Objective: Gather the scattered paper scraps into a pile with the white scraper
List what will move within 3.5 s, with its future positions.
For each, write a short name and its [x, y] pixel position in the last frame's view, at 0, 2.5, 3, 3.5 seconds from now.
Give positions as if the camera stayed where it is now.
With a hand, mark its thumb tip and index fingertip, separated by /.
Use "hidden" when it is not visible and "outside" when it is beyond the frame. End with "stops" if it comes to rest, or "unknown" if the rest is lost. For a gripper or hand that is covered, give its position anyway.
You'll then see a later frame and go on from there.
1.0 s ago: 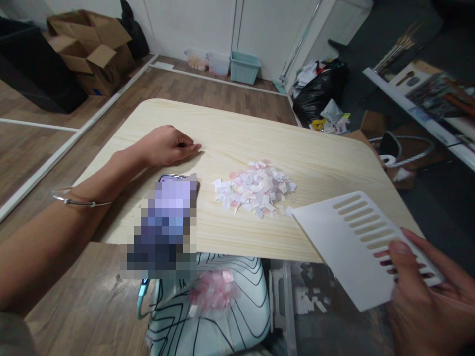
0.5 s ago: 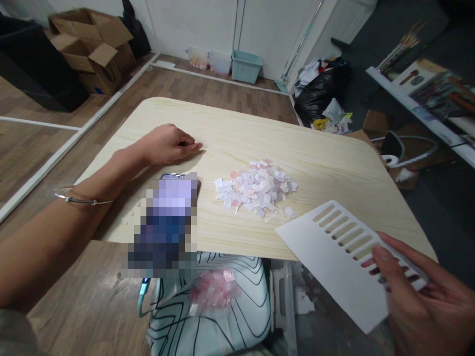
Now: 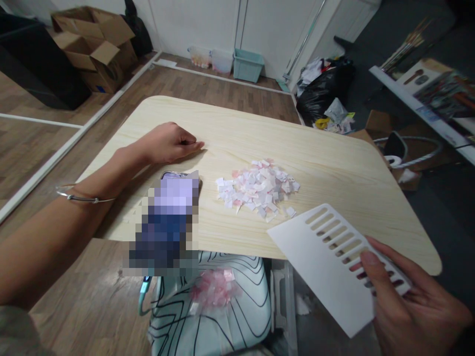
white slotted scraper: [335, 265] hidden hidden [366, 270]
left hand: [201, 146]/[176, 150] [203, 152]/[181, 158] [183, 221]/[211, 182] [185, 205]/[216, 184]

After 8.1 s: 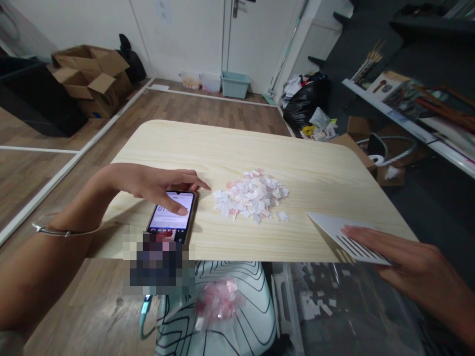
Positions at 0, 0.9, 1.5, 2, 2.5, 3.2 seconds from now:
white slotted scraper: [347, 238] [347, 238] [349, 238] [343, 233] [330, 232] [339, 253]
small white paper scrap: [283, 217] [283, 217] [283, 217] [283, 217] [284, 217] [291, 209]
left hand: [187, 219]/[210, 197] [180, 244]/[216, 191] [174, 244]/[211, 191] [179, 220]/[208, 197] [199, 167]/[200, 171] [197, 167]/[203, 155]
right hand: [379, 249]/[339, 230] [378, 251]/[342, 231] [380, 248]/[343, 232] [373, 240]/[333, 226] [356, 233]/[320, 225] [365, 256]/[321, 250]

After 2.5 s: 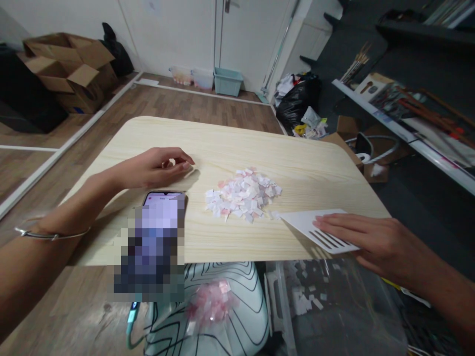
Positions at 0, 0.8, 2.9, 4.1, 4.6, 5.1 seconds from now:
white slotted scraper: [321, 229] [329, 250] hidden [340, 232] [331, 226] [324, 222]
small white paper scrap: [276, 216] [283, 207] stops
left hand: [190, 166]/[191, 170] [187, 166]/[194, 153] [153, 201]/[168, 179] [155, 204]/[168, 181] [143, 244]/[152, 193] [157, 239]/[156, 189]
right hand: [345, 230]/[311, 223] [353, 251]/[312, 247] unknown

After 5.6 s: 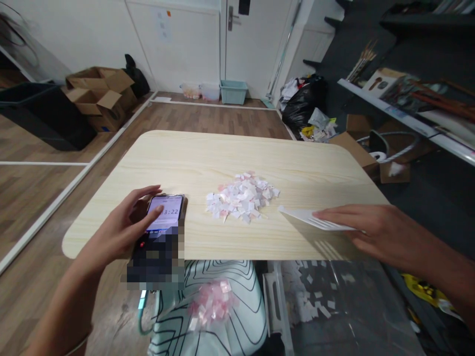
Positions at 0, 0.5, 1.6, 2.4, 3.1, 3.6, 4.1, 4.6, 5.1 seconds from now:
white slotted scraper: [317, 219] [350, 261] [335, 223] [289, 282] [325, 227] [323, 208] [341, 226] [341, 222] [338, 225]
right hand: [354, 223]/[310, 215] [385, 261]/[329, 255] [326, 215]/[322, 203] [273, 261]/[268, 248] [312, 218]/[319, 213] [306, 200]/[317, 196] [322, 209]/[336, 209] [324, 212]/[335, 210] [319, 216]/[331, 214]

